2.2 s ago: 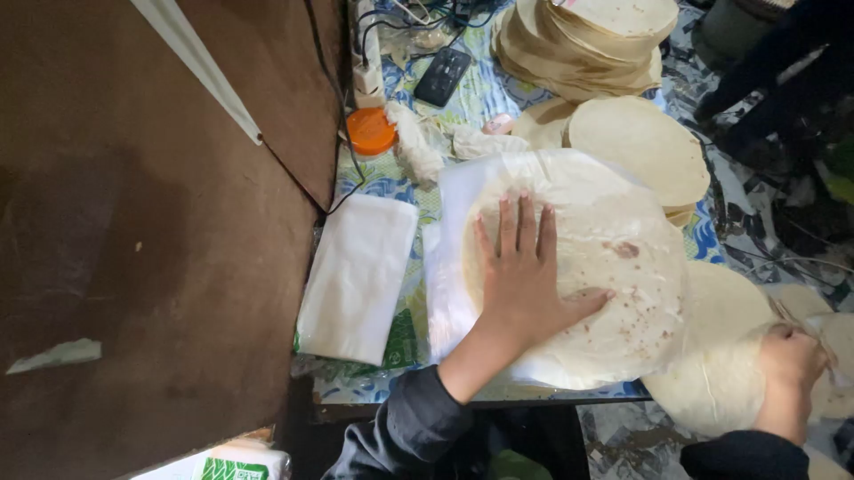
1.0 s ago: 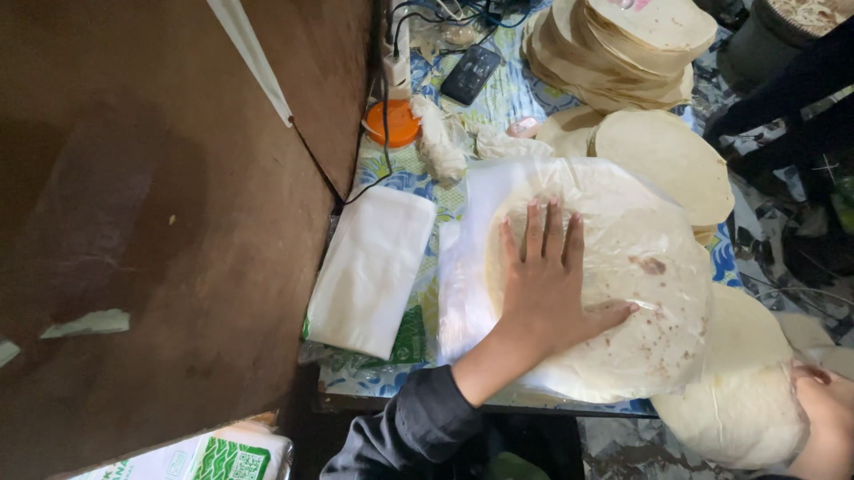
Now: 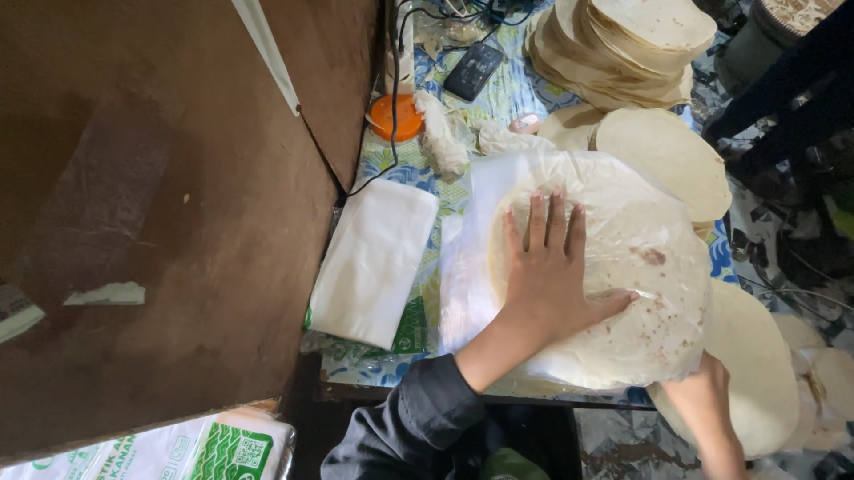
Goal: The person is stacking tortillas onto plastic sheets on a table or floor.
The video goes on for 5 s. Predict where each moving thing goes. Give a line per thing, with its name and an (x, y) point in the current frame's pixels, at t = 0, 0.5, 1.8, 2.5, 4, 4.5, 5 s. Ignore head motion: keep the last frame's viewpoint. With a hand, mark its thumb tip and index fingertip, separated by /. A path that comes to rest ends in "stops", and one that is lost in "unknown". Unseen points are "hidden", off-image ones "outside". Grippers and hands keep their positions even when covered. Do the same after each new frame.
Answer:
large pale tortilla: (738, 369) (739, 368) (712, 362) (719, 363) (720, 398) (721, 365) (725, 297)
left hand: (633, 300)/(573, 205) (631, 300)/(575, 205) (622, 285)/(581, 227) (622, 284)/(581, 227) (622, 281)/(583, 227) (627, 274)/(581, 222) (563, 243)/(565, 231)
right hand: (654, 362)/(667, 346) (645, 355)/(662, 332) (746, 291)/(739, 289) (745, 298)/(754, 293) (722, 418)/(710, 407) unknown

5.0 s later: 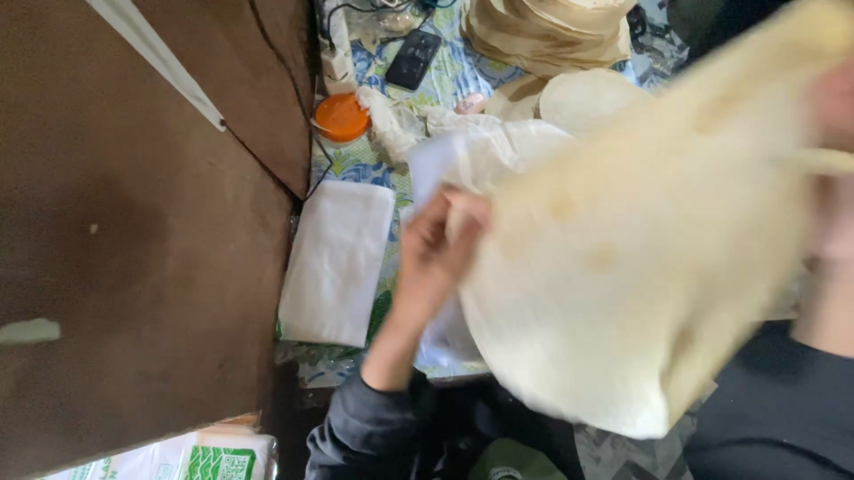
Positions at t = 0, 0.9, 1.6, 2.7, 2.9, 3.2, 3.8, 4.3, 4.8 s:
large pale tortilla: (627, 260) (524, 232) (535, 241) stops
translucent plastic sheet: (338, 263) (338, 263) (332, 264) (342, 268) (344, 268) (360, 294) (567, 210) (550, 238) (560, 244)
translucent plastic sheet: hidden hidden hidden hidden hidden (331, 255) (349, 278) (347, 295) (347, 295)
left hand: (486, 229)/(489, 217) (445, 228)/(420, 213) (356, 294)/(338, 281) (341, 298)/(331, 286) (374, 310)/(368, 284) (365, 296)/(355, 272) (350, 293)/(327, 265) (461, 213)/(418, 168) (481, 200)/(460, 146)
right hand: (738, 146)/(710, 146) (584, 251)/(560, 208) (570, 301)/(547, 276) (390, 286)/(395, 297) (403, 291)/(402, 285) (381, 363)/(378, 356) (645, 254)/(644, 228) (612, 229)/(590, 212) (669, 203)/(686, 121)

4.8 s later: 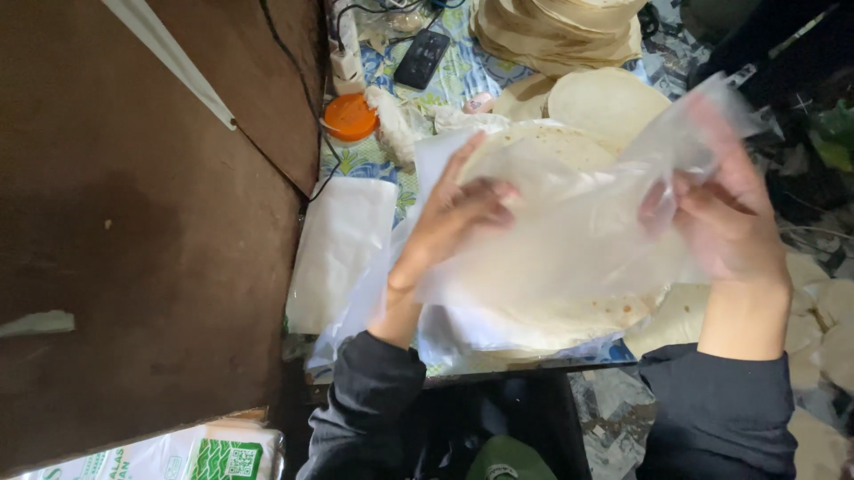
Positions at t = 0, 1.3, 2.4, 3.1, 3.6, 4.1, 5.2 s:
large brown-spotted tortilla: (681, 317) (681, 317) (681, 317) (681, 317) (681, 317) (681, 317) (704, 305)
translucent plastic sheet: (574, 233) (545, 209) (543, 234) (535, 234) (543, 235) stops
left hand: (494, 190)/(473, 136) (461, 211)/(400, 144) (554, 230)/(499, 163) (561, 245)/(492, 163) (508, 214)/(450, 167) (490, 226)/(445, 168) (499, 250)/(513, 231)
right hand: (687, 192)/(706, 108) (657, 209)/(663, 151) (624, 155)/(629, 127) (547, 191)/(551, 146) (606, 201)/(614, 163) (635, 203)/(627, 167) (631, 303)/(644, 289)

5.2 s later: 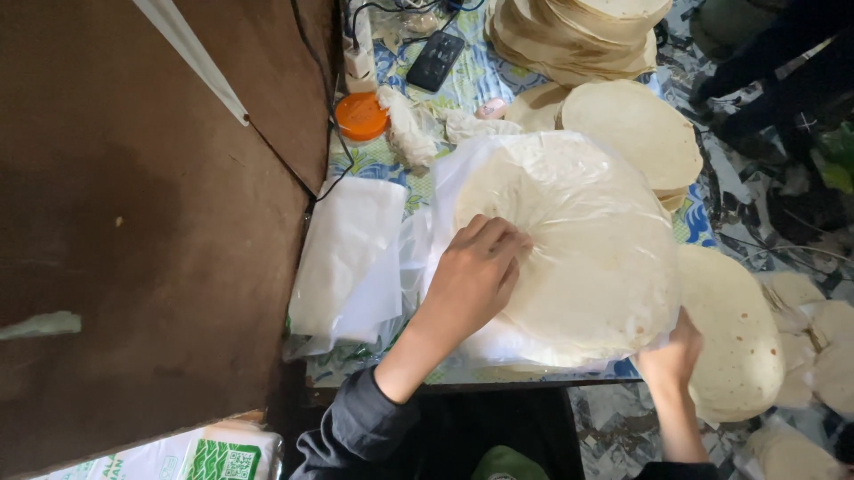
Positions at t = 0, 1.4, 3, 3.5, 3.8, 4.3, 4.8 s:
large brown-spotted tortilla: (723, 333) (725, 339) (701, 338) (667, 313) (639, 292) (576, 245) (569, 241)
left hand: (512, 265)/(528, 247) (519, 257)/(522, 246) (534, 272)/(526, 241) (559, 302)/(536, 237) (550, 273)/(542, 239) (458, 194)/(474, 187) (469, 211)/(450, 177)
right hand: (639, 319)/(653, 306) (614, 331)/(633, 296) (730, 309)/(727, 298) unknown

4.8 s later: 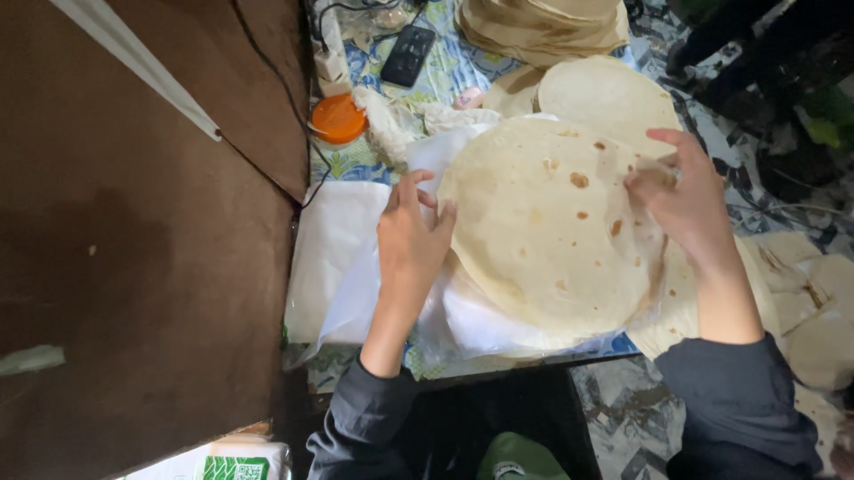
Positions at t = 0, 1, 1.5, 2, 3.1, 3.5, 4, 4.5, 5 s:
translucent plastic sheet: (354, 291) (325, 280) (521, 249) (606, 269) (540, 225) (540, 230) (537, 234) (523, 240) (534, 237)
left hand: (451, 207)/(427, 175) (342, 281)/(336, 273) (519, 327)/(507, 271) (504, 262)/(465, 179) (461, 256)/(461, 225) (463, 292)/(470, 278) (453, 256)/(439, 237) (543, 222)/(485, 161) (493, 217)/(435, 173)
right hand: (633, 179)/(653, 134) (572, 208)/(574, 159) (517, 352)/(502, 243) (631, 262)/(584, 212) (655, 240)/(644, 206) (659, 264)/(647, 227) (665, 226)/(671, 183) (537, 188)/(552, 140) (603, 185)/(607, 148)

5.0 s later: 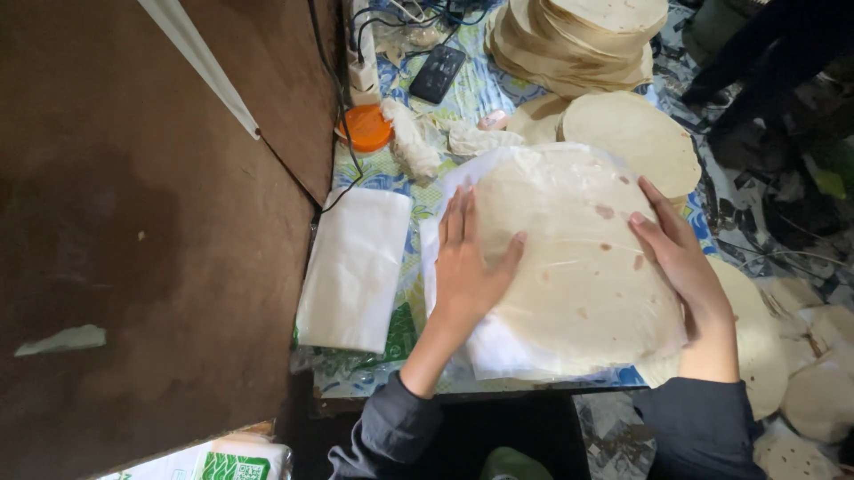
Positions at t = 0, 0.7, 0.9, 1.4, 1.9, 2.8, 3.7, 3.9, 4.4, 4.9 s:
large brown-spotted tortilla: (745, 340) (745, 340) (745, 340) (712, 331) (709, 347) (710, 349) (716, 350) (709, 346) (713, 346) (723, 350)
left hand: (522, 237)/(469, 189) (593, 316)/(578, 244) (611, 349)/(596, 270) (610, 347)/(598, 271) (611, 347)/(599, 273) (612, 348)/(601, 273) stops
right hand: (632, 216)/(637, 180) (656, 298)/(680, 268) (624, 342)/(662, 290) (630, 343)/(655, 304) (763, 294)/(764, 303) (775, 307)/(774, 305) (786, 313)/(792, 319) (788, 324)/(788, 315) (771, 310)/(779, 310) (775, 316)/(786, 318)

